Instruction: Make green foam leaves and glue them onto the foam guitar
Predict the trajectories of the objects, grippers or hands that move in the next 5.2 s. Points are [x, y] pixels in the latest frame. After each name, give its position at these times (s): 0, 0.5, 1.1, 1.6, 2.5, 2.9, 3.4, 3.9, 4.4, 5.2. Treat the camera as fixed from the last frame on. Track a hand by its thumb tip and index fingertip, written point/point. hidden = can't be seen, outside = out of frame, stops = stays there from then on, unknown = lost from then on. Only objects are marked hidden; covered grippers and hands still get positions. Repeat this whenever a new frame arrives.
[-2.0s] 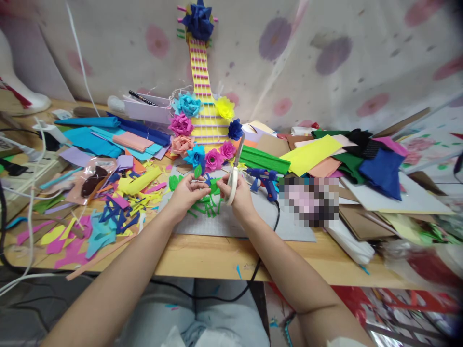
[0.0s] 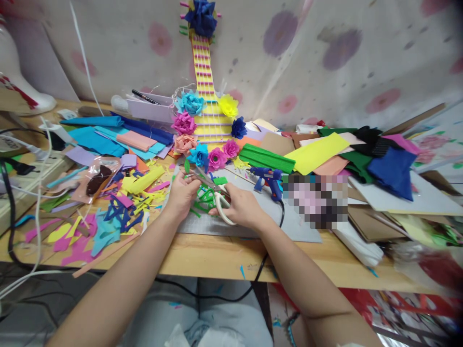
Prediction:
white-handled scissors: [216, 194] [215, 194] [216, 194] [217, 194] [233, 184] [235, 183] [237, 193] [236, 193] [243, 208] [243, 208]
blue hot glue gun: [268, 178] [268, 178] [268, 178] [268, 178] [268, 178] [268, 178] [268, 178] [268, 178] [268, 178] [283, 162]
right hand: [211, 211]/[222, 197] [211, 210]/[222, 198] [212, 209]/[225, 199] [214, 207]/[225, 200] [227, 190]/[236, 192] [233, 189]/[242, 191] [244, 198]/[247, 196] [245, 200]/[248, 197] [285, 167]/[282, 167] [277, 168]/[277, 166]

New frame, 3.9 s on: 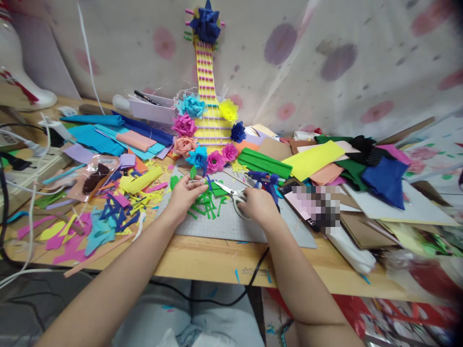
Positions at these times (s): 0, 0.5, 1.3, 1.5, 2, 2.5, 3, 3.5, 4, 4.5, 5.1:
white-handled scissors: [234, 196] [240, 211] stops
blue hot glue gun: [265, 181] [265, 181] [281, 167] [266, 171] [231, 186] [230, 188] [229, 188] [230, 186] [235, 184] [263, 181] [257, 181]
left hand: [211, 186]/[201, 179] [207, 184]/[199, 179] [202, 180]/[197, 178] stops
right hand: [242, 203]/[245, 200] [282, 172]/[279, 172] [275, 173]/[275, 171] [260, 176]/[259, 183] [227, 193]/[230, 193] [225, 194]/[229, 193] [226, 195]/[228, 192] [227, 193]/[228, 188] [230, 190]/[231, 186] [258, 185]/[260, 186] [252, 186]/[253, 184]

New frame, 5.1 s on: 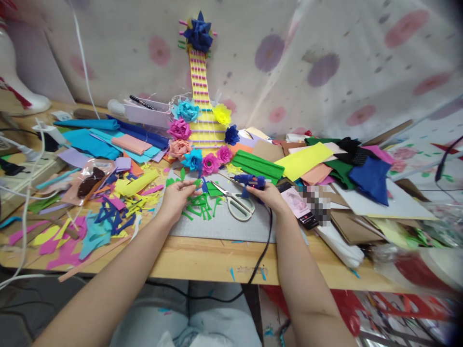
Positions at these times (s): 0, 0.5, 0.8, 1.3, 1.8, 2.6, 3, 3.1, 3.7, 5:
green foam leaf: [182, 175] [193, 178] [200, 181] [197, 185] [235, 157] [219, 175] [217, 175] [217, 175] [211, 178] [207, 184]
left hand: [198, 185]/[196, 182] [209, 190]/[204, 180] [212, 202]/[213, 178] [212, 205]/[215, 182] [212, 198]/[205, 179] [205, 189]/[203, 186] [202, 187]/[201, 183] [203, 187]/[201, 183] [204, 188]/[202, 186] [207, 193]/[200, 182]
right hand: [246, 187]/[247, 185] [236, 179]/[235, 178] [208, 189]/[205, 187] [195, 199]/[194, 201] [227, 167]/[230, 170] [225, 184]/[225, 185] [223, 185]/[222, 185] [223, 185]/[222, 184] [220, 186]/[221, 187] [216, 190]/[216, 191]

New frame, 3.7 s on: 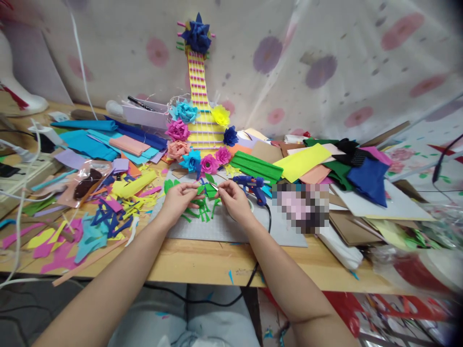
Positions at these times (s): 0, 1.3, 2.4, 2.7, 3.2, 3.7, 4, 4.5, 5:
green foam leaf: [210, 179] [205, 186] [205, 195] [205, 194] [209, 186] [207, 184] stops
left hand: [202, 190]/[200, 187] [205, 195]/[198, 183] [208, 198]/[198, 190] [208, 197]/[199, 191] [208, 200]/[203, 193] [206, 192]/[200, 193] [205, 190]/[200, 189] stops
right hand: [218, 188]/[219, 189] [215, 192]/[215, 193] [216, 196]/[214, 198] [216, 195]/[216, 197] [221, 189]/[220, 192] [220, 190]/[219, 191] [219, 191]/[217, 193] [210, 193]/[212, 194] [211, 192]/[213, 194]

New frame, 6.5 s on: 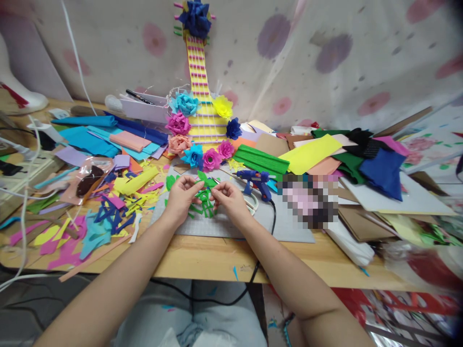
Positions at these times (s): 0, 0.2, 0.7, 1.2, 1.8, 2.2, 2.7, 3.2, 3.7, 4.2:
green foam leaf: [204, 179] [203, 178] [201, 180] [200, 180] [202, 180] [210, 179] [218, 171] stops
left hand: [207, 183]/[196, 182] [206, 183]/[195, 183] [207, 184]/[191, 178] [206, 185]/[192, 179] [206, 185]/[193, 177] [202, 185]/[188, 173] [202, 185]/[188, 174] [210, 196]/[200, 180] [210, 196]/[199, 180] [198, 183]/[188, 179]
right hand: [210, 190]/[215, 191] [210, 190]/[214, 191] [208, 191]/[212, 193] [206, 193]/[211, 195] [210, 191]/[213, 193] [220, 189]/[220, 191] [225, 186]/[220, 184] [213, 187]/[214, 189] stops

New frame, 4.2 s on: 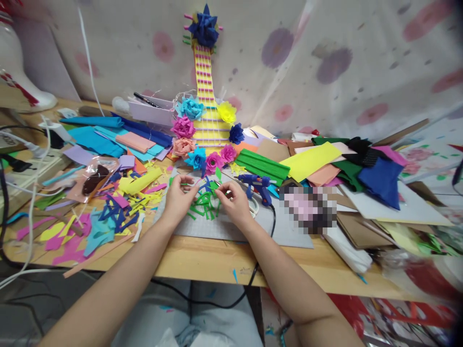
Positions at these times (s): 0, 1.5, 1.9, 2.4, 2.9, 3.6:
green foam leaf: [218, 175] [214, 179] [207, 187] [207, 187] [208, 188] [215, 189]
left hand: [201, 185]/[191, 181] [176, 192]/[166, 183] [170, 206]/[167, 202] [172, 205]/[174, 200] [141, 173]/[138, 172] [132, 168]/[128, 169]
right hand: [216, 191]/[218, 194] [219, 197]/[215, 196] [214, 202]/[211, 202] [211, 203]/[209, 201] [214, 201]/[210, 199] [222, 199]/[220, 197]

